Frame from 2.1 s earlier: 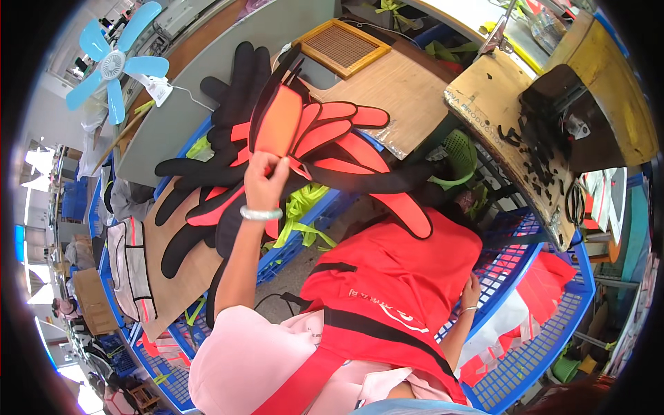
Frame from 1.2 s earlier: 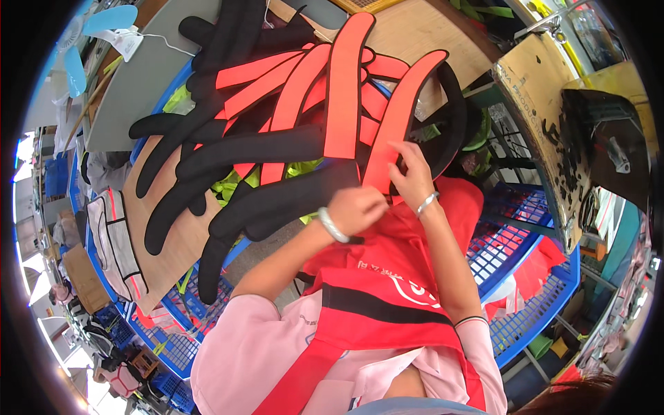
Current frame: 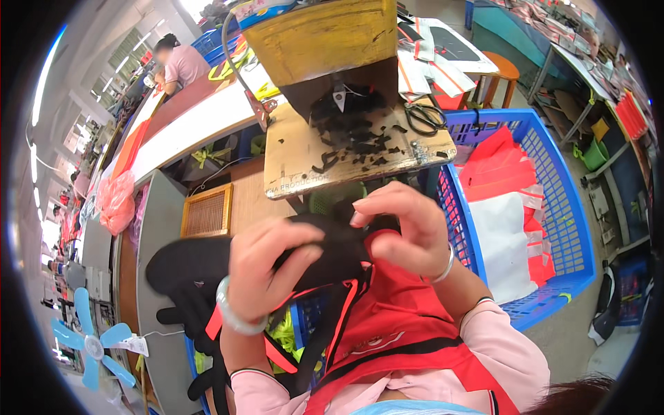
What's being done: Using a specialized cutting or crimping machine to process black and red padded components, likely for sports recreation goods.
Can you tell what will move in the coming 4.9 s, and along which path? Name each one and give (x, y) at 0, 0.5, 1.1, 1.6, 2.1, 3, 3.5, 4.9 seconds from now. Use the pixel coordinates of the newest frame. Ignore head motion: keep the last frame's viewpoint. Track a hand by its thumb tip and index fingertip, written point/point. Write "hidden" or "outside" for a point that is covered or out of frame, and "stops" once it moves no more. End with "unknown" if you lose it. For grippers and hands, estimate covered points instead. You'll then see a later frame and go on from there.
bunch of black and red padded straps: (316, 254) (325, 194) (325, 184) (323, 179) (332, 228) (372, 246) (376, 256) (347, 211)
black and red padded strap: hidden hidden hidden hidden hidden (488, 176) (478, 216) (443, 189)
left hand: (311, 253)/(311, 239) (321, 151)/(320, 148) (322, 137)/(324, 135) (319, 133)/(321, 131) (351, 204)/(353, 193) (389, 239)/(386, 226) (386, 248)/(382, 235) (350, 195)/(346, 184)
right hand: (374, 245)/(359, 206) (354, 139)/(355, 136) (350, 121)/(351, 125) (349, 115)/(348, 117) (346, 176)/(338, 168) (525, 167)/(506, 157) (543, 189)/(538, 189) (400, 191)/(404, 174)

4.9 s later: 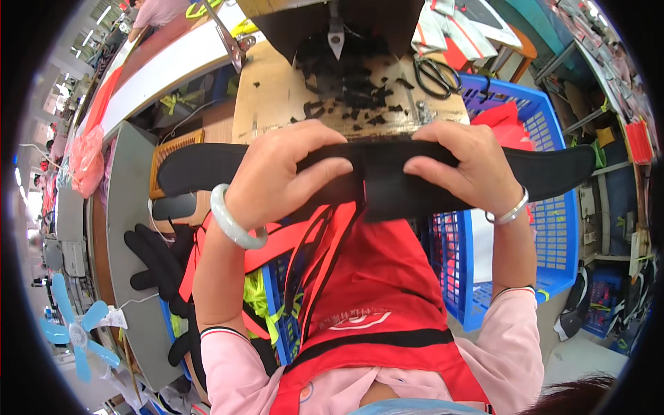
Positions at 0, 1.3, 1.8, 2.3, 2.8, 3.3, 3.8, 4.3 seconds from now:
bunch of black and red padded straps: (337, 187) (302, 152) (302, 168) (327, 189) (332, 202) (321, 133) (316, 121) (314, 115)
black and red padded strap: (467, 178) (435, 107) (469, 214) (400, 238) (473, 196) (446, 116) (443, 98) (434, 87)
left hand: (343, 167)/(339, 149) (311, 79)/(301, 71) (325, 115)/(318, 117) (328, 139)/(311, 107) (324, 177)/(334, 140) (297, 101)/(303, 89) (297, 82)/(299, 69) (294, 70)/(296, 59)
right hand: (410, 169)/(418, 146) (382, 91)/(386, 81) (378, 196)/(394, 188) (359, 184)/(370, 180) (389, 175)/(396, 161) (393, 97)/(407, 84) (385, 72)/(407, 65) (383, 59)/(409, 52)

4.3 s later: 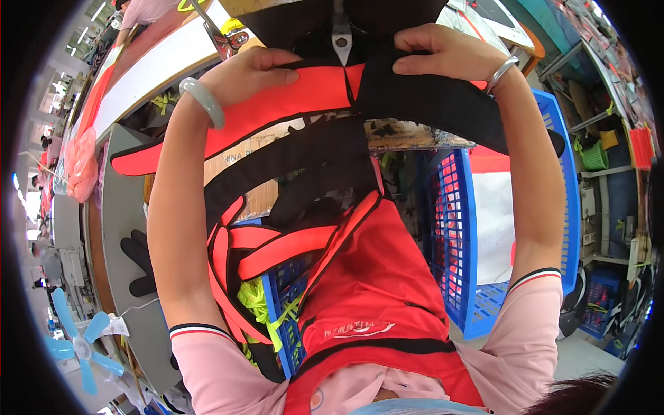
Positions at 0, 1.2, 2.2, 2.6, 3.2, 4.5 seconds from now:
bunch of black and red padded straps: (316, 130) (279, 134) (329, 182) (326, 180) (317, 187) (309, 115)
black and red padded strap: (451, 104) (451, 107) (456, 179) (450, 177) (500, 214) (465, 110)
left hand: (293, 79)/(295, 63) (272, 59)/(270, 44) (332, 173)/(319, 167) (317, 181)/(304, 169) (309, 181)/(297, 166) (300, 73)/(292, 72)
right hand: (395, 69)/(424, 61) (413, 65)/(442, 60) (428, 150)/(439, 140) (410, 161)/(417, 153) (411, 170)/(416, 160) (395, 62)/(406, 54)

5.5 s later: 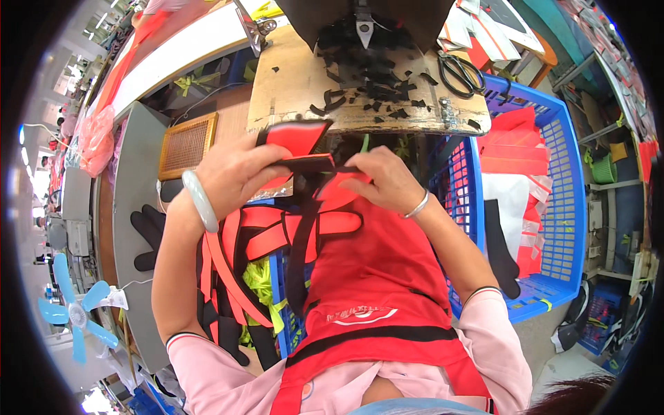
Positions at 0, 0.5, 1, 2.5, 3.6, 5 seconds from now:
bunch of black and red padded straps: (301, 171) (335, 231) (340, 212) (322, 149) (326, 184) (310, 103)
black and red padded strap: hidden (424, 217) (435, 185) (448, 98) (412, 197) (460, 99)
left hand: (280, 172)/(287, 151) (324, 243)/(366, 201) (317, 168)/(374, 183) (330, 126)/(315, 110) (343, 195)/(331, 166) (327, 104)/(316, 70)
right hand: (348, 187)/(352, 166) (408, 216)/(405, 199) (410, 181)/(412, 161) (420, 77)/(426, 67) (402, 166)/(379, 155) (403, 72)/(402, 61)

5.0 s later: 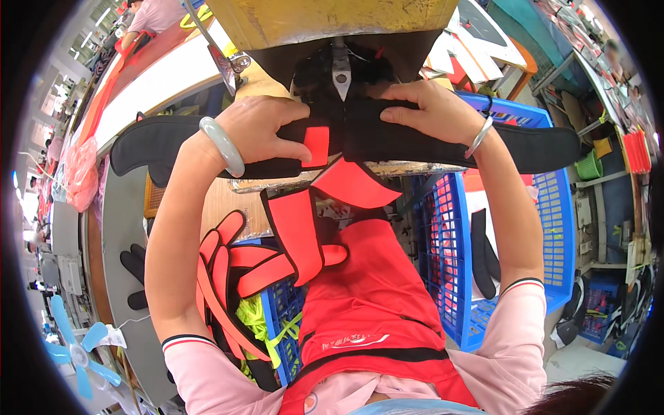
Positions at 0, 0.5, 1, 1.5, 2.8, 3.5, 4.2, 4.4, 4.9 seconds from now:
bunch of black and red padded straps: (290, 156) (286, 163) (274, 215) (302, 252) (300, 146) (278, 250) (332, 282) (326, 288) (289, 218)
black and red padded strap: (446, 140) (452, 174) (383, 253) (464, 252) (424, 145) (446, 202) (486, 278) (419, 279) (446, 220)
left hand: (308, 156)/(294, 117) (286, 162)/(267, 131) (276, 232)/(257, 185) (308, 259)/(322, 214) (274, 143)/(308, 119) (266, 250)/(276, 226) (319, 302)/(338, 265) (309, 305)/(323, 275) (281, 230)/(282, 199)
right hand: (387, 116)/(385, 100) (414, 148)/(414, 134) (380, 242)/(375, 224) (425, 219)/(408, 194) (391, 108)/(384, 85) (448, 167)/(435, 139) (487, 239)/(471, 240) (396, 256)/(382, 253) (396, 209)/(394, 174)

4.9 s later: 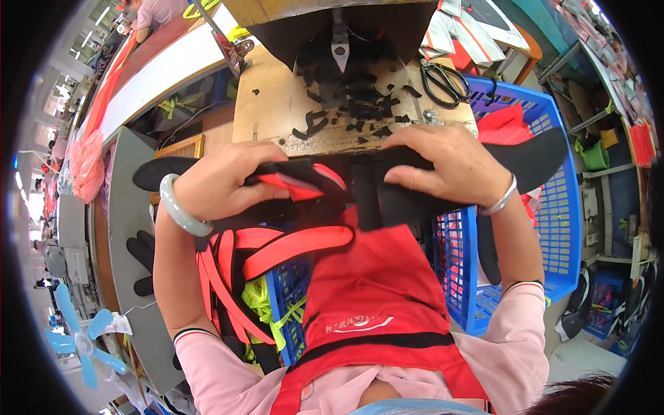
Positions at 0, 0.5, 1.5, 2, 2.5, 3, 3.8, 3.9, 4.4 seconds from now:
bunch of black and red padded straps: (290, 187) (286, 114) (272, 93) (276, 157) (265, 138) (269, 109) (243, 122) (250, 125) (268, 129)
black and red padded strap: (446, 182) (439, 103) (439, 85) (508, 245) stops
left hand: (283, 198)/(284, 168) (284, 119)/(279, 92) (266, 93)/(257, 82) (270, 168)/(268, 130) (262, 152)/(257, 122) (260, 124)/(254, 97) (238, 136)/(225, 111) (243, 142)/(232, 118) (264, 150)/(255, 121)
right hand: (397, 177)/(395, 143) (382, 99)/(393, 79) (394, 65)/(403, 54) (462, 164)/(462, 154) (358, 116)/(360, 110) (356, 82)/(360, 79) (392, 77)/(393, 75) (379, 92)/(382, 84) (358, 99)/(362, 92)

